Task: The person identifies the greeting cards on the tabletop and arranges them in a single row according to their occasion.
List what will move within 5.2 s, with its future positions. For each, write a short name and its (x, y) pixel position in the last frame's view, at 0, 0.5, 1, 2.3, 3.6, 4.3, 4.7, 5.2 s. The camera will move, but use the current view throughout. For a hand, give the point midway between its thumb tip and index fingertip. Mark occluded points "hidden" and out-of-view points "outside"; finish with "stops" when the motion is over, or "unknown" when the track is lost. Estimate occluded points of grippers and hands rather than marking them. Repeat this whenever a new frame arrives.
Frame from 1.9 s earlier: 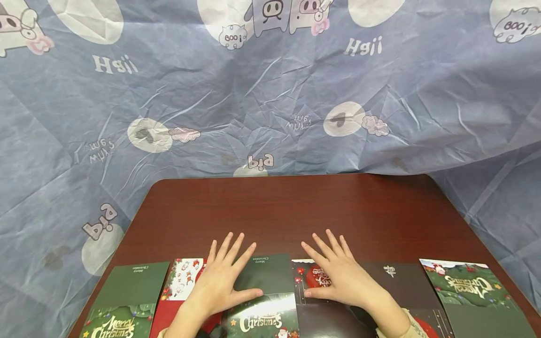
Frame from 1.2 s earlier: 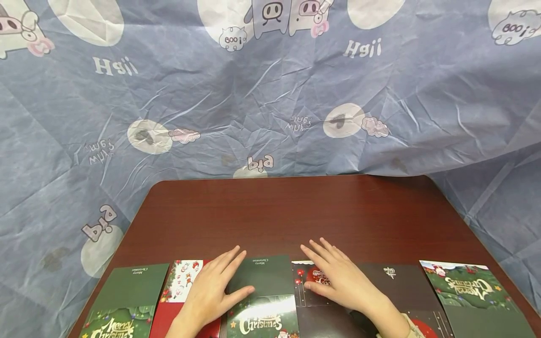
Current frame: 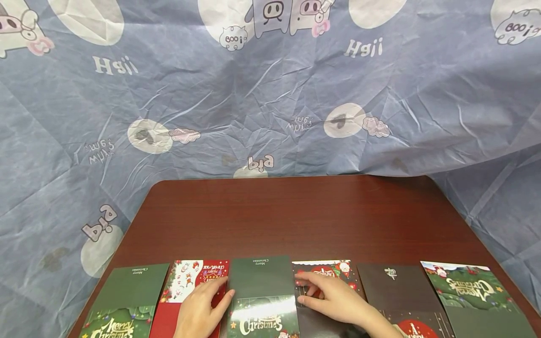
green Christmas card: (263, 298) (262, 297) (262, 298) (262, 292) (249, 259) (238, 235) (230, 222) (220, 208)
left hand: (237, 286) (238, 289) (238, 289) (237, 284) (219, 258) (209, 233) (202, 220) (194, 210)
right hand: (303, 289) (300, 291) (298, 287) (298, 284) (292, 253) (280, 232) (269, 221) (258, 213)

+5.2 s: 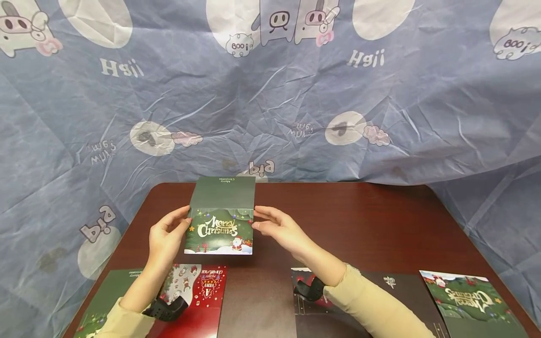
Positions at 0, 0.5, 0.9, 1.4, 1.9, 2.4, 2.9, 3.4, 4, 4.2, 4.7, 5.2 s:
green Christmas card: (221, 211) (213, 207) (207, 208) (202, 210) (202, 216) (200, 222) (199, 223) (196, 225) (189, 222) (187, 221) (183, 221) (176, 220)
left hand: (195, 213) (186, 211) (181, 211) (178, 211) (179, 216) (178, 220) (177, 223) (173, 225) (165, 222) (163, 222) (159, 221) (152, 222)
right hand: (260, 217) (249, 214) (241, 216) (236, 219) (234, 225) (230, 229) (227, 233) (230, 246) (232, 268) (231, 274) (232, 282) (231, 294)

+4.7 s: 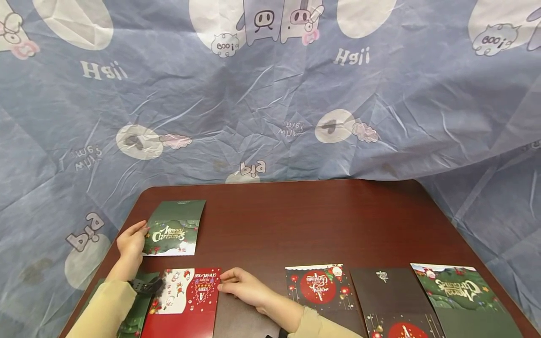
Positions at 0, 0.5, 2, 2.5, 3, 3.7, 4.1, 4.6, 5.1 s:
green Christmas card: (174, 224) (167, 224) (158, 221) stops
left hand: (149, 226) (142, 227) (133, 227) (130, 226) (127, 224) (139, 215) (146, 218) (159, 230) (167, 246)
right hand: (225, 284) (225, 296) (216, 332) (219, 325) stops

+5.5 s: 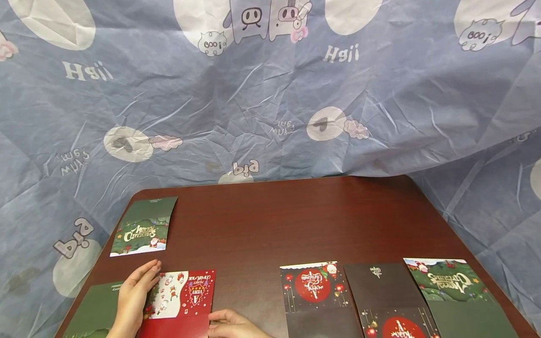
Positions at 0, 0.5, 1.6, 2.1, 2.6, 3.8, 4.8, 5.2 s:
red Christmas card: (176, 317) (176, 317) (182, 317) (182, 317) (182, 317) (188, 291) (198, 264) (199, 255)
left hand: (161, 262) (162, 281) (157, 304) (156, 303) (157, 304) (162, 292) (170, 264) (169, 255)
right hand: (213, 327) (213, 328) (213, 330) (213, 329) (215, 326) (223, 289) (235, 258) (235, 250)

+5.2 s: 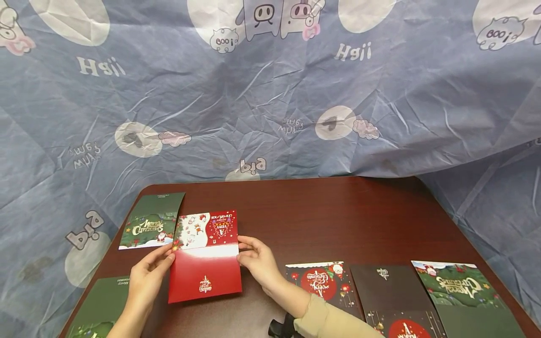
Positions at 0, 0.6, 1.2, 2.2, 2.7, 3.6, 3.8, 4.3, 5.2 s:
red Christmas card: (206, 251) (207, 242) (207, 235) (203, 227) (203, 227) (203, 223) (204, 219) (204, 215) (206, 212)
left hand: (177, 250) (181, 240) (182, 234) (181, 226) (182, 224) (182, 223) (183, 221) (185, 217) (186, 213)
right hand: (242, 248) (240, 241) (239, 235) (236, 228) (234, 229) (231, 227) (232, 225) (232, 221) (230, 218)

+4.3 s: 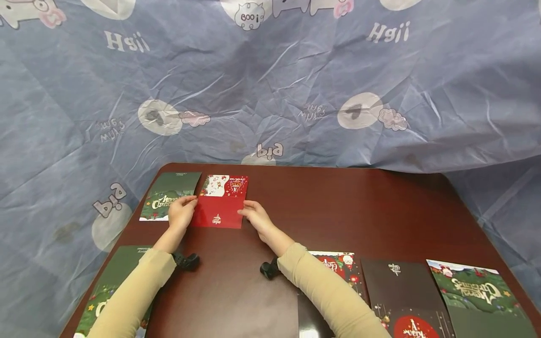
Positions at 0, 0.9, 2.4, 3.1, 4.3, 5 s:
left hand: (202, 198) (203, 195) (225, 210) (248, 229) (268, 247) (282, 262)
right hand: (247, 206) (245, 203) (256, 211) (277, 216) (327, 238) (363, 258)

